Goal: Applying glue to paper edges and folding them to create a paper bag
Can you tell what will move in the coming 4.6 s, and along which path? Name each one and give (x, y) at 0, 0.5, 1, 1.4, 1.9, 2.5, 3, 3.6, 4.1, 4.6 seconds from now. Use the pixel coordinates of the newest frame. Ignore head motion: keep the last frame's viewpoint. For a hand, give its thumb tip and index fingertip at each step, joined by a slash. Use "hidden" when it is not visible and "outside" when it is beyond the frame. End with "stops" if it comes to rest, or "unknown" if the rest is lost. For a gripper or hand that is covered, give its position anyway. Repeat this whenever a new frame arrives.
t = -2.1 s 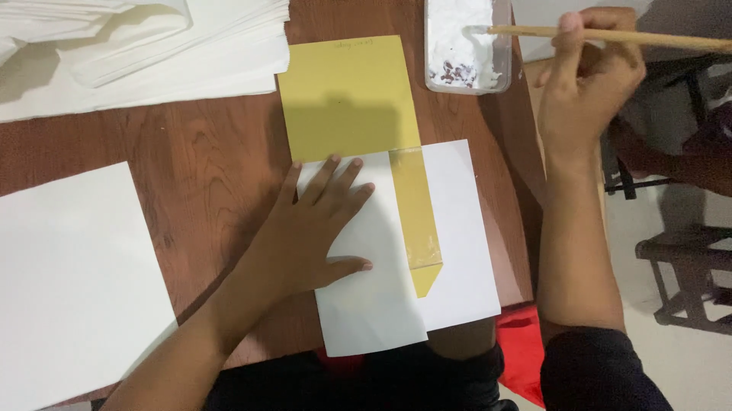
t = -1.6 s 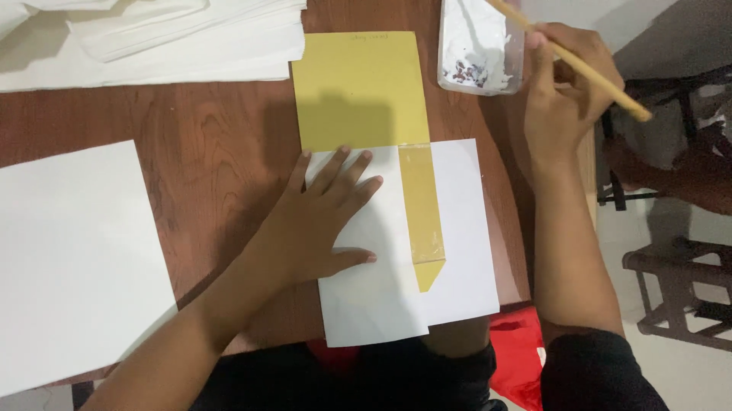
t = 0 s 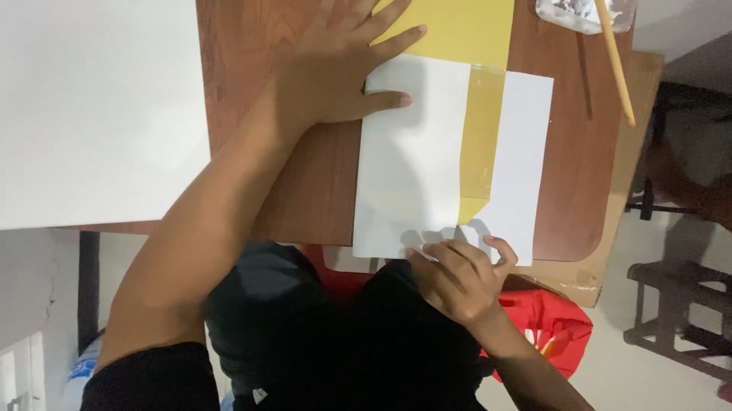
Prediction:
long wooden glue brush: (613, 51) (613, 51) (613, 51) (613, 51) (613, 51) (613, 51) outside outside (725, 26) (676, 52)
left hand: (406, 99)/(417, 29) (407, 107)/(406, 10) (407, 105)/(405, 12) (396, 69)/(404, 14) (387, 82)/(430, 67) (428, 168)/(454, 78) (429, 170)/(454, 77) (427, 146)/(442, 73) stops
right hand: (416, 253)/(410, 252) (418, 259)/(410, 256) (426, 264)/(413, 256) (420, 266)/(422, 263) (429, 229)/(439, 196) (639, 130)/(643, 108) (677, 72)/(717, 15) outside outside outside/(653, 42)

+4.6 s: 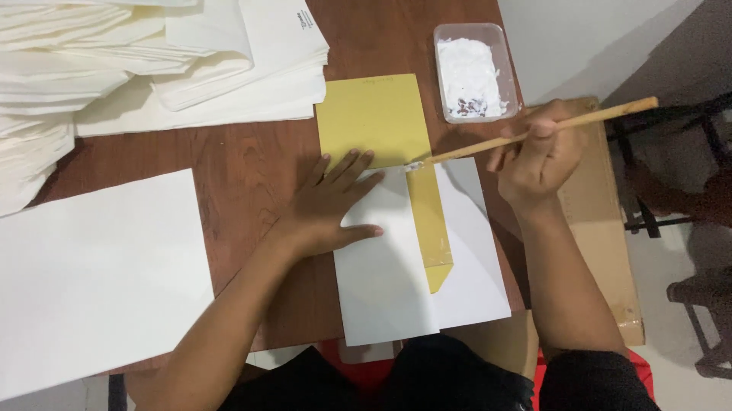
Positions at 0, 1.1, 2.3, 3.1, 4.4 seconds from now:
long wooden glue brush: (532, 135) (518, 141) (536, 122) (515, 136) (585, 82)
left hand: (385, 232)/(381, 176) (385, 232)/(382, 176) (387, 247)/(383, 172) (391, 246)/(382, 173) (390, 236)/(382, 173)
right hand: (554, 123)/(509, 135) (532, 125)/(493, 148) (553, 84)/(528, 119) (508, 99)/(504, 144) (594, 72)/(572, 89)

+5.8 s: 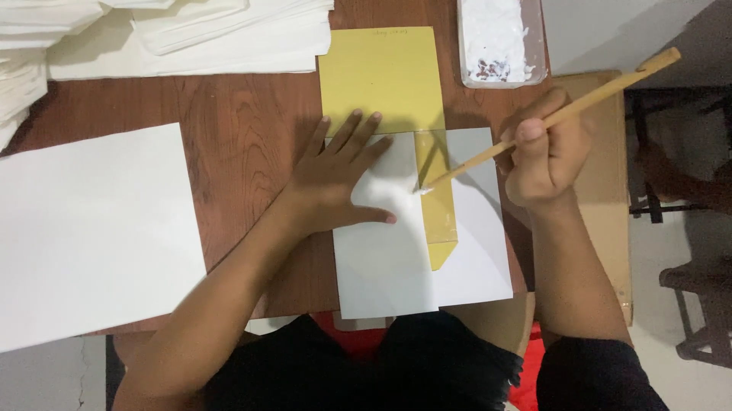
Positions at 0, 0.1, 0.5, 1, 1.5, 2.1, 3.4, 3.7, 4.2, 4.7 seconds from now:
long wooden glue brush: (547, 122) (561, 122) (575, 120) (546, 119) (559, 128) (663, 51) (486, 115) (532, 110) (568, 111) (570, 147)
left hand: (395, 221)/(389, 140) (396, 221)/(390, 137) (396, 219)/(391, 136) (395, 220)/(389, 138) (396, 220)/(390, 137) (393, 210)/(389, 129) (401, 243)/(379, 172) stops
right hand: (542, 115)/(516, 131) (546, 118)/(524, 130) (552, 115)/(530, 126) (530, 110)/(508, 130) (540, 121)/(518, 137) (670, 38)/(634, 60) (498, 72)/(493, 103) (544, 81)/(527, 100) (554, 107)/(534, 118) (533, 147)/(524, 156)

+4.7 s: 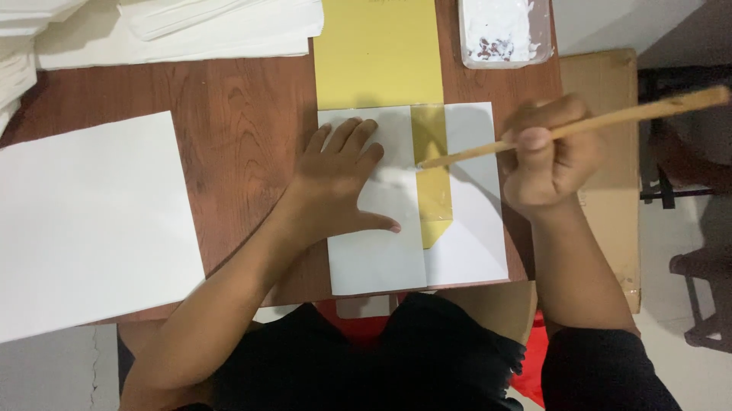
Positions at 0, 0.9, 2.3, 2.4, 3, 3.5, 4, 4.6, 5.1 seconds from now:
long wooden glue brush: (568, 130) (658, 18) (560, 140) (552, 190) (543, 256) (523, 240) (705, 46) (648, 38) (590, 253)
left hand: (398, 233)/(373, 157) (394, 231)/(371, 159) (394, 244)/(376, 147) (394, 244)/(375, 149) (392, 246)/(375, 153) (391, 245)/(375, 151) (382, 243)/(376, 148) (385, 240)/(376, 142) (377, 235)/(373, 144)
right hand: (528, 131)/(521, 141) (672, 3)/(640, 19) (528, 141)/(534, 167) (517, 185)/(531, 210) (491, 245)/(491, 243) (485, 242)/(500, 253) (709, 34)/(678, 55) (662, 24)/(636, 41) (647, 233)/(672, 268)

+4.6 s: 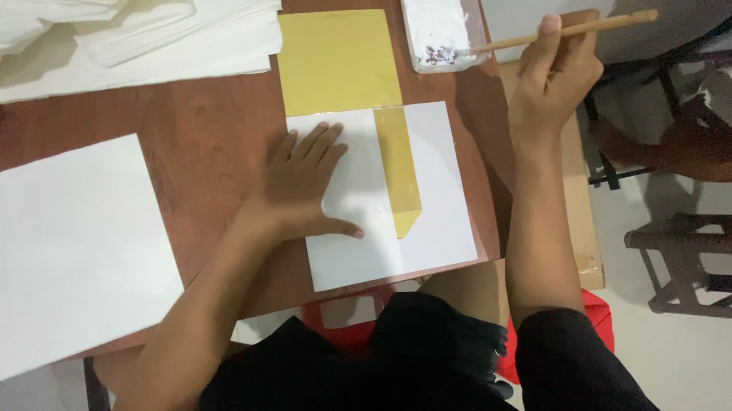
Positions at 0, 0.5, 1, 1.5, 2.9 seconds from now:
long wooden glue brush: (556, 33) (542, 222) (508, 334) (500, 197) (525, 294)
right hand: (563, 20)/(548, 36) (586, 199)/(606, 222) (512, 328)/(507, 341) (518, 177)/(504, 200) (532, 305)/(506, 296)

